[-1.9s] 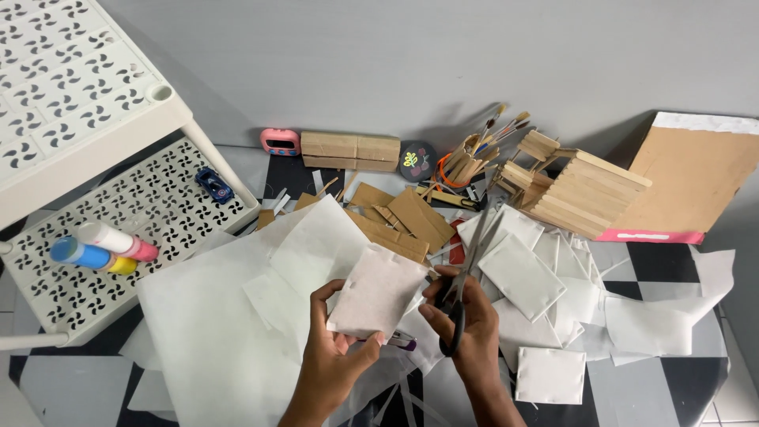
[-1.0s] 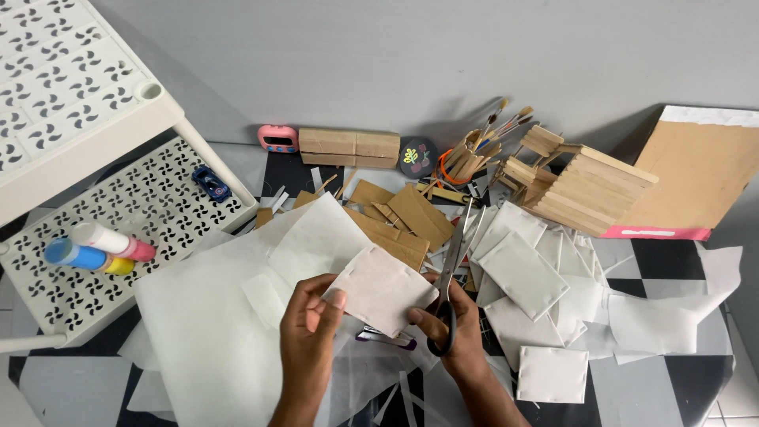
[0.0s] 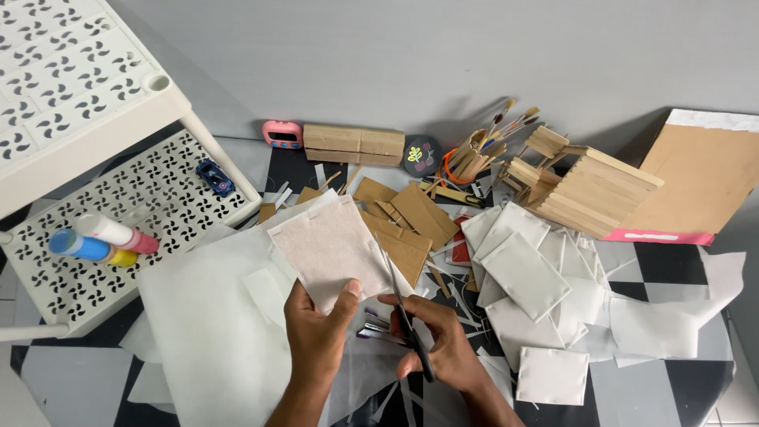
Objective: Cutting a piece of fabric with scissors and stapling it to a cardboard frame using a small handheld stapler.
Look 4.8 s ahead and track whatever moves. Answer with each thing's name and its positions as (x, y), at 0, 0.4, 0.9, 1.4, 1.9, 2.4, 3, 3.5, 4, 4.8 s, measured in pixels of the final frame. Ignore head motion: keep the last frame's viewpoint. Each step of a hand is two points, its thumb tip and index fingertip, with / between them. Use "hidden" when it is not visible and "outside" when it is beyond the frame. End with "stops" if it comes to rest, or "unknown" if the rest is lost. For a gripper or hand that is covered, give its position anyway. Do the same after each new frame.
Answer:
fabric-covered cardboard rectangle: (331, 253) (335, 254) (337, 254) (335, 254) (335, 254) (348, 261) (358, 271) (371, 279) (392, 299) (384, 290)
black-handled scissors: (403, 314) (403, 315) (404, 317) (400, 314) (396, 308) (399, 307) (405, 305) (411, 310) (446, 292) (448, 291)
left hand: (355, 291)/(342, 283) (356, 291)/(344, 279) (356, 294)/(344, 278) (356, 295)/(343, 284) (355, 293)/(340, 277) (364, 301)/(354, 284) (372, 312)/(366, 289) (381, 320)/(376, 297) (389, 338)/(387, 297) (405, 322)/(396, 294)
right hand: (399, 375)/(378, 302) (399, 380)/(376, 304) (409, 380)/(377, 308) (385, 378)/(381, 296) (376, 368)/(387, 294) (375, 363)/(393, 291) (374, 351)/(397, 286) (375, 360)/(403, 284) (410, 327)/(420, 275) (414, 318)/(417, 282)

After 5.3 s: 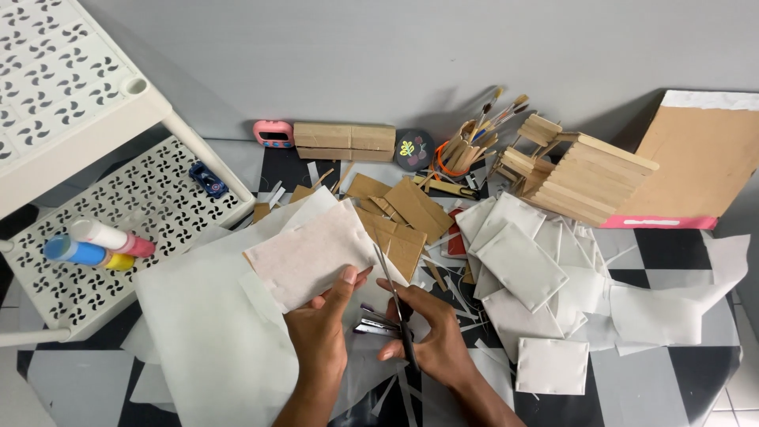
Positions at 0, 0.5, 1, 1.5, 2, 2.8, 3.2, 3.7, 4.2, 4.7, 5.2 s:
fabric-covered cardboard rectangle: (312, 255) (313, 259) (317, 261) (320, 262) (323, 262) (322, 263) (324, 265) (327, 266) (332, 269) (341, 275) (345, 278)
left hand: (351, 280)/(352, 275) (353, 281)/(342, 270) (357, 285)/(356, 282) (358, 287)/(356, 280) (360, 289)/(358, 280) (360, 289)/(356, 277) (363, 291)/(358, 279) (365, 293)/(367, 289) (370, 298)/(367, 288) (373, 306)/(372, 290) (376, 308)/(370, 288)
right hand: (372, 364)/(377, 283) (370, 360)/(380, 283) (373, 363)/(376, 288) (377, 370)/(372, 292) (396, 371)/(381, 336) (381, 369)/(371, 296) (387, 367)/(372, 297) (381, 366)/(371, 310) (384, 367)/(374, 311) (387, 364)/(378, 318) (384, 359)/(386, 326)

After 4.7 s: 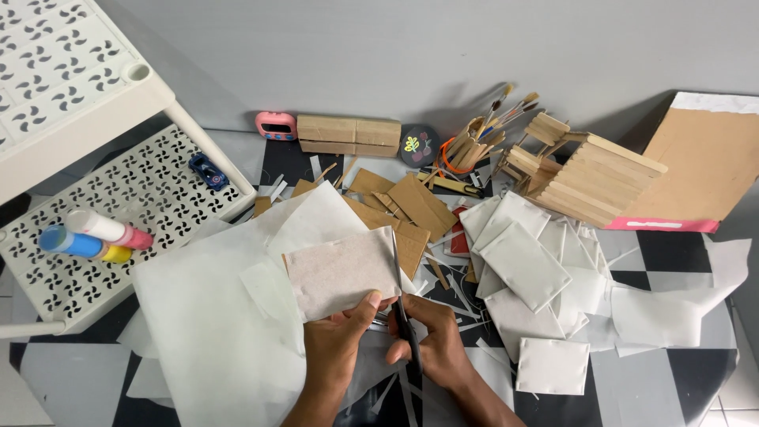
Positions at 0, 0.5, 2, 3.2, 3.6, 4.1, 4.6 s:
fabric-covered cardboard rectangle: (343, 273) (346, 275) (358, 286) (342, 277) (346, 285) (324, 262) (302, 277)
black-handled scissors: (401, 304) (403, 303) (413, 296) (436, 282) (436, 279) (430, 275) (421, 278)
left hand: (375, 305)/(374, 289) (378, 307)/(372, 286) (384, 315)/(380, 309) (359, 317)/(356, 296) (342, 320)/(343, 277) (329, 294)/(330, 285) (314, 290)/(305, 273)
right hand: (389, 364)/(380, 317) (386, 359)/(387, 325) (387, 350)/(393, 287) (403, 307)/(417, 255) (411, 300)/(441, 236) (409, 285)/(435, 260) (405, 283)/(432, 251)

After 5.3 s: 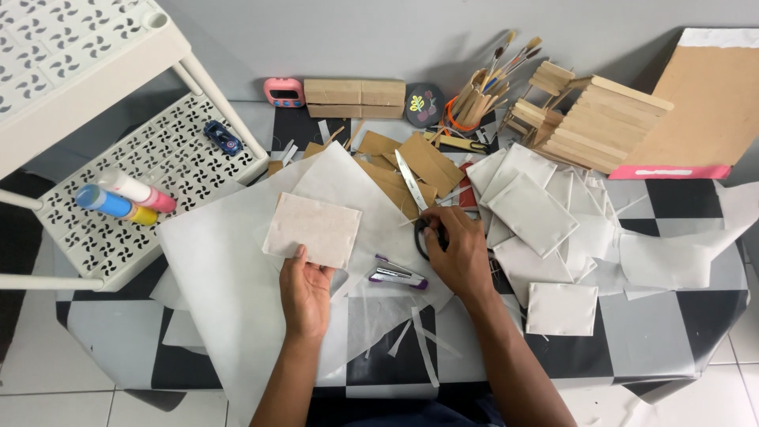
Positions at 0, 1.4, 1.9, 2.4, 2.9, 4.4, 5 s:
fabric-covered cardboard rectangle: (312, 230) (415, 194) (369, 217) (460, 166) (374, 210) (498, 172) (482, 160)
black-handled scissors: (422, 212) (416, 165) (416, 165) (416, 165) (416, 165) hidden hidden
small purple stapler: (397, 274) (397, 274) (380, 261) (429, 200) (415, 175) stops
small white fabric piece: (338, 184) (341, 201) (316, 203) (335, 211) (338, 196) hidden hidden
large white fabric sheet: (255, 281) (255, 281) (255, 281) (255, 281) (255, 281) (302, 257) (316, 252)
left hand: (299, 247)/(308, 226) (323, 218)/(306, 196) (309, 228)/(282, 205) (321, 242)/(323, 226) (344, 241)/(355, 203) (387, 281)/(383, 279) (407, 155)/(400, 115)
right hand: (429, 230)/(421, 217) (426, 221)/(449, 194) (380, 275)/(376, 241) (421, 223)/(447, 187) (390, 250)/(391, 204) (516, 180)/(513, 175) (502, 177)/(511, 161)

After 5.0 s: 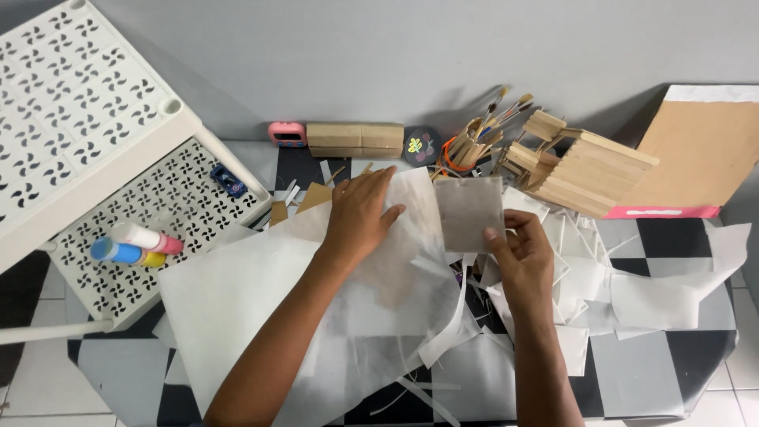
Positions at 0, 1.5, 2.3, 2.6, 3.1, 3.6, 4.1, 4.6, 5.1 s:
fabric-covered cardboard rectangle: (471, 215) (418, 222) (400, 240) stops
large white fabric sheet: (314, 302) (309, 316) (310, 319) stops
left hand: (400, 208)/(393, 170) (356, 230)/(366, 206) (366, 241)/(377, 209) (371, 240)/(372, 230) (375, 239)/(378, 213) (375, 235)/(385, 197) (375, 234)/(387, 192) (375, 236)/(388, 190) (374, 237)/(390, 197)
right hand: (490, 232)/(499, 215) (438, 228)/(451, 217) (418, 247)/(431, 226) (416, 247)/(431, 230) (413, 246)/(423, 228) (423, 242)/(426, 222) (437, 246)/(435, 227) (438, 249)/(437, 225) (432, 249)/(433, 228)

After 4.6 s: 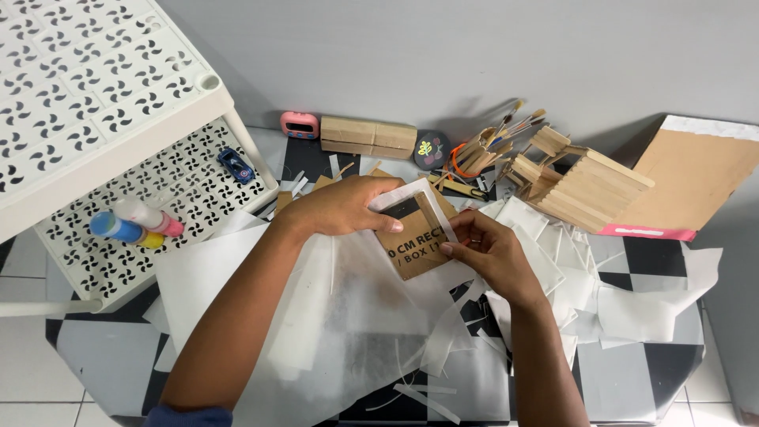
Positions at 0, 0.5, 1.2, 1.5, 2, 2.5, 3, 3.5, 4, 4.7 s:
fabric-covered cardboard rectangle: (415, 235) (414, 234) (412, 236) (411, 236) (411, 235) (410, 235) (410, 236) (394, 221) (375, 204) (367, 215)
small purple stapler: (457, 275) (457, 275) (457, 275) (457, 275) (457, 275) (457, 275) (457, 275) (457, 275) (457, 275) (437, 287)
large white fabric sheet: (323, 311) (322, 311) (322, 312) (322, 313) (321, 312) (320, 313) (322, 314) (310, 304) (297, 299) (289, 313)
left hand: (397, 230)/(409, 188) (396, 231)/(411, 195) (392, 230)/(408, 202) (391, 230)/(407, 206) (391, 229)/(406, 206) (397, 228)/(408, 204) (398, 227)/(408, 206) (382, 212)/(398, 189) (355, 199)/(375, 170) (350, 212)/(369, 177)
right hand: (449, 250)/(449, 228) (445, 249)/(447, 229) (441, 250)/(445, 228) (440, 249)/(445, 229) (441, 249)/(446, 229) (440, 250)/(446, 229) (441, 248)/(445, 228) (471, 240)/(467, 230) (447, 274)/(452, 255) (457, 274)/(462, 265)

